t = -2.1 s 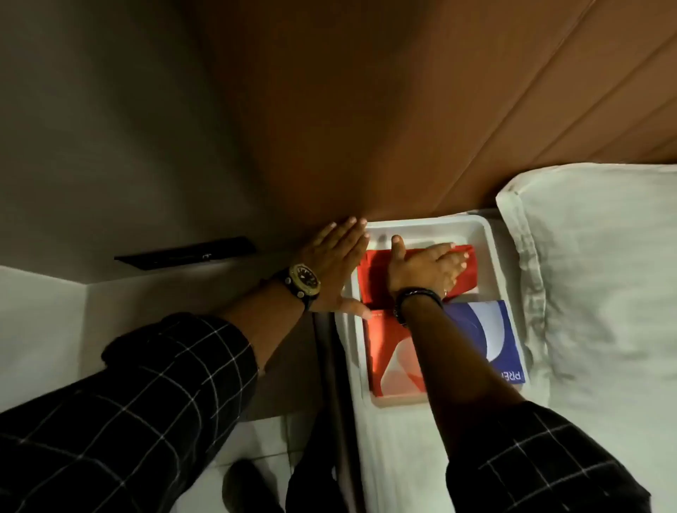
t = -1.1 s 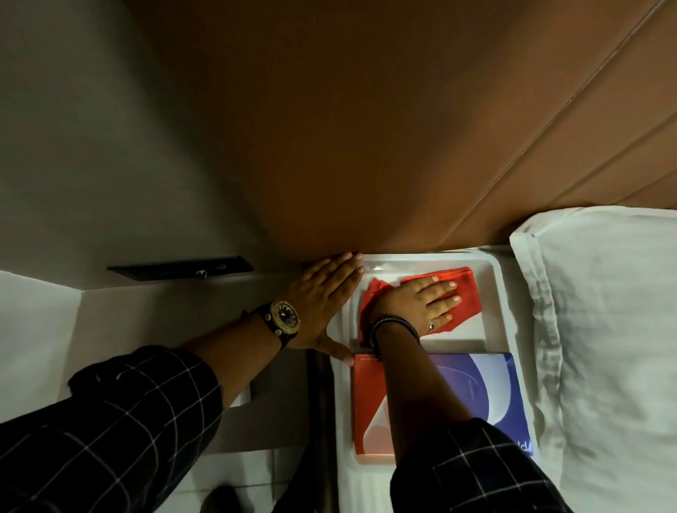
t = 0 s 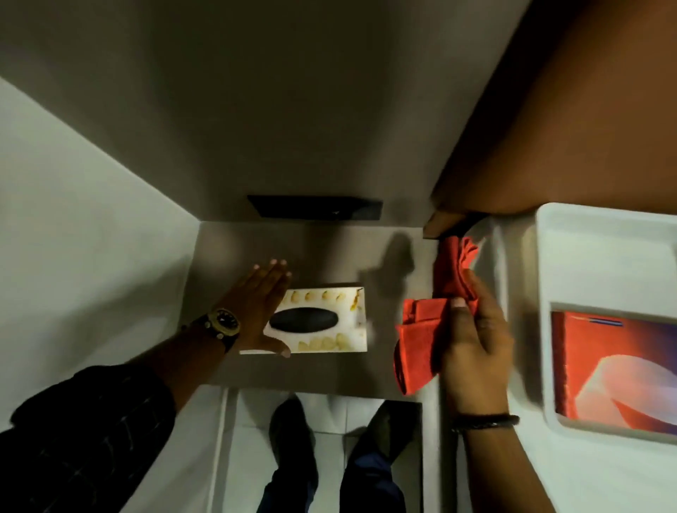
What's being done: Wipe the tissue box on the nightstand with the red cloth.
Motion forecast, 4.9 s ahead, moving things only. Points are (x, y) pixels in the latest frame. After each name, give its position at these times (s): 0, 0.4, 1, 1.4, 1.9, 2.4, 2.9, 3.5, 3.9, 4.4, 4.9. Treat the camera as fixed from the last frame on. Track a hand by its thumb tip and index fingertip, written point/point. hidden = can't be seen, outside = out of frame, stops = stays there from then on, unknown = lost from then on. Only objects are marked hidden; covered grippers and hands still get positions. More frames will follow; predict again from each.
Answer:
red cloth: (437, 315) (334, 314) (339, 312) (323, 315) (340, 309) (336, 312) (323, 313) (344, 312) (341, 313) (325, 313) (318, 313)
white tissue box cover: (304, 319) (308, 322) (320, 323) stops
left hand: (295, 349)/(287, 268) (282, 354)/(277, 276) (281, 352)/(283, 277) (280, 352)/(282, 277) (279, 353)/(284, 277) (279, 353)/(281, 278) (278, 352)/(280, 278) (280, 353)/(281, 276) (280, 352)/(280, 277) (279, 353)/(277, 274) (276, 354)/(266, 273)
right hand: (460, 300)/(467, 266) (312, 338)/(332, 313) (324, 315)/(348, 295) (300, 323)/(316, 298) (326, 304)/(350, 283) (316, 317)/(331, 288) (302, 308)/(318, 283) (323, 311)/(345, 287) (322, 322)/(336, 292) (304, 326)/(317, 296) (297, 322)/(312, 293)

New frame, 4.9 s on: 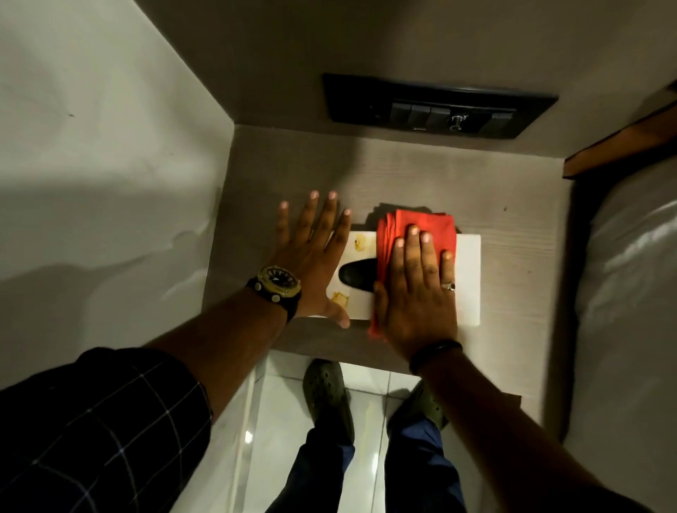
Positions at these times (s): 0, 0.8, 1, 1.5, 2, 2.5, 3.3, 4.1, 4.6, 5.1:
red cloth: (414, 271) (420, 270) (461, 273) (420, 273) (412, 274) (441, 276) (416, 268) (404, 267) (339, 266) (334, 264)
white tissue box cover: (385, 276) (385, 276) (384, 275) (383, 275) (382, 276) (382, 275) (373, 268) stops
left hand: (350, 321)/(341, 206) (351, 319)/(339, 207) (351, 318)/(338, 207) (350, 317)/(335, 212) (346, 318)/(334, 214) (347, 318)/(333, 212) (340, 312)/(323, 213) (448, 330)/(424, 243) (365, 306)/(353, 228) (390, 291)/(355, 219)
right hand: (383, 280)/(404, 241) (395, 282)/(415, 241) (437, 274)/(470, 239) (396, 286)/(412, 245) (378, 284)/(404, 249) (403, 279)/(429, 243) (377, 273)/(405, 236) (459, 233)/(494, 206) (449, 234)/(480, 205) (416, 238)/(456, 197)

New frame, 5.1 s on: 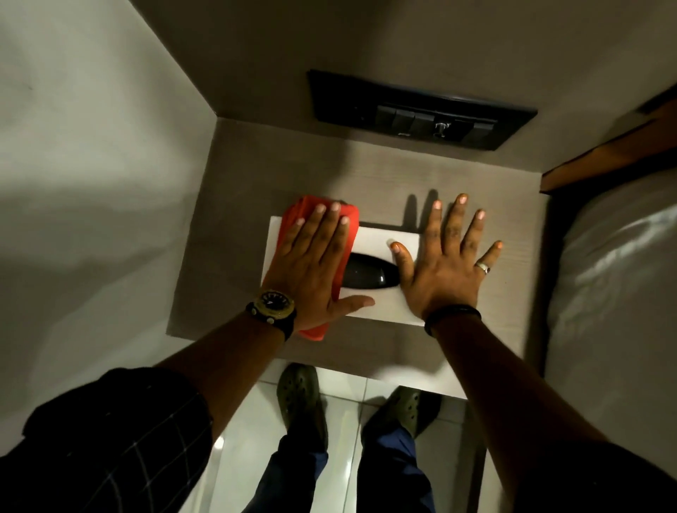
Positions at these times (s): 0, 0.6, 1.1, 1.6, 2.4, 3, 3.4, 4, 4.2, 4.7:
red cloth: (315, 264) (304, 264) (304, 258) (283, 256) (319, 257) (282, 265) (318, 287) (283, 277) (286, 252) (296, 230)
white tissue box cover: (355, 271) (357, 271) (359, 271) (359, 271) (361, 271) (358, 272) (355, 272) (359, 269) (361, 260) (360, 258)
left hand: (370, 295)/(339, 220) (379, 291)/(334, 209) (357, 280)/(335, 205) (351, 304)/(309, 226) (362, 248)/(363, 207) (310, 280)/(302, 234) (372, 316)/(372, 276) (314, 298)/(319, 256) (314, 268)/(318, 225) (318, 222)/(316, 179)
right hand: (399, 242)/(440, 204) (405, 241)/(440, 207) (415, 240)/(449, 210) (414, 238)/(449, 209) (425, 238)/(458, 209) (427, 239)/(458, 211) (425, 238)/(456, 210) (429, 237)/(460, 210) stops

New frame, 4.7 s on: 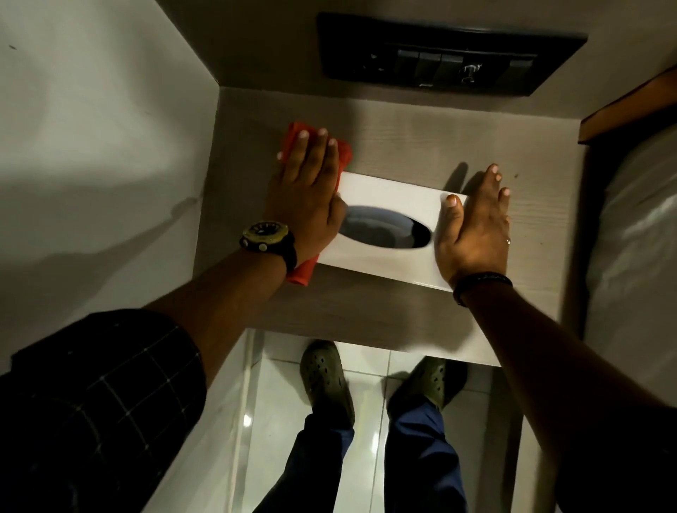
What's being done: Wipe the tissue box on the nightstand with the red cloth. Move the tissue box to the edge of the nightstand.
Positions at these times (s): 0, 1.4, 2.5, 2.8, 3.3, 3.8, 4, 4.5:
red cloth: (312, 201) (388, 231) (446, 237) (412, 229) (450, 234) (493, 242) outside outside
white tissue box cover: (382, 227) (390, 234) (376, 230) (377, 229) (376, 228) (378, 226) (495, 287) (495, 287)
left hand: (335, 191)/(330, 143) (358, 213)/(338, 157) (338, 207)/(318, 154) (337, 207)/(317, 153) (337, 206)/(320, 152) (347, 219)/(330, 160) (425, 239)/(411, 169) outside
right hand: (455, 197)/(494, 169) (463, 201)/(500, 174) (441, 226)/(489, 204) (375, 223)/(418, 188) (433, 235)/(486, 212) (533, 233)/(568, 202) outside unknown

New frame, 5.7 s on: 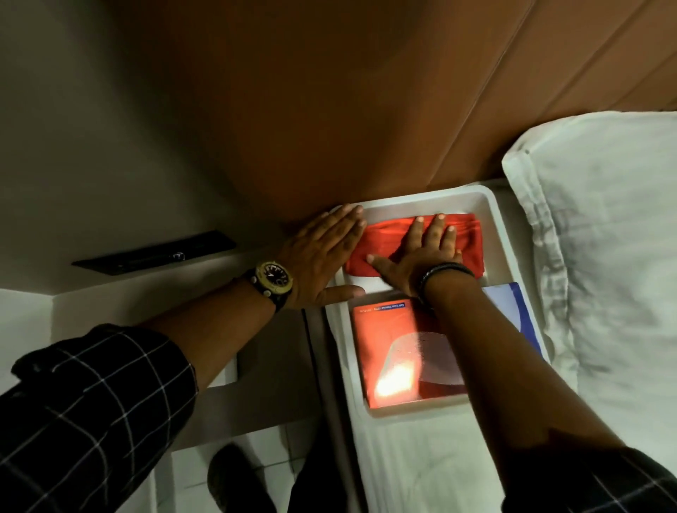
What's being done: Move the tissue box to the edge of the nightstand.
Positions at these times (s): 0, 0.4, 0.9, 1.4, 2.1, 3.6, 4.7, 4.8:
white tissue box cover: (224, 373) (224, 373) (170, 357) (180, 355) (177, 352) (157, 345) (175, 410) (176, 410)
left hand: (360, 287)/(359, 221) (307, 275)/(283, 228) (112, 366)/(106, 365) (102, 358)/(108, 364) (101, 354)/(106, 360) (89, 349)/(91, 349) (114, 422)/(116, 421) (115, 420)/(115, 420)
right hand: (367, 251)/(424, 215) (389, 259)/(400, 243) (234, 340)/(237, 349) (223, 337)/(230, 348) (214, 333)/(224, 344) (202, 327)/(208, 333) (227, 391)/(219, 399) (230, 391)/(224, 399)

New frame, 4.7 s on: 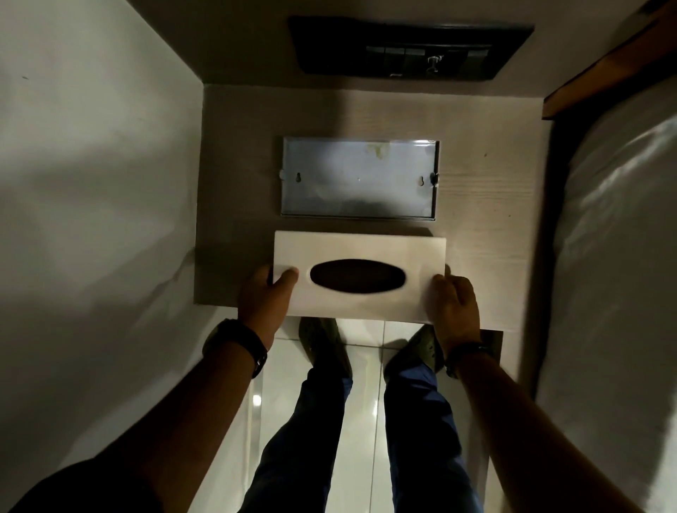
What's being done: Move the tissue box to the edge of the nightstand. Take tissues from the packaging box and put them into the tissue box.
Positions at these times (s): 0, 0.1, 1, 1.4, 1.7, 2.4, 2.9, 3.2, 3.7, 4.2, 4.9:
white tissue box cover: (358, 276) (358, 276) (357, 274) (355, 273) (356, 263) (314, 241) stops
left hand: (295, 268)/(290, 267) (296, 266)/(291, 265) (297, 181)/(299, 190) (286, 246)/(289, 253) (289, 237)/(288, 243) (637, 319)/(608, 267) outside outside unknown
right hand: (437, 275)/(432, 282) (437, 276)/(431, 283) (430, 189)/(429, 200) (421, 247)/(427, 261) (425, 246)/(431, 260) outside outside outside outside outside outside

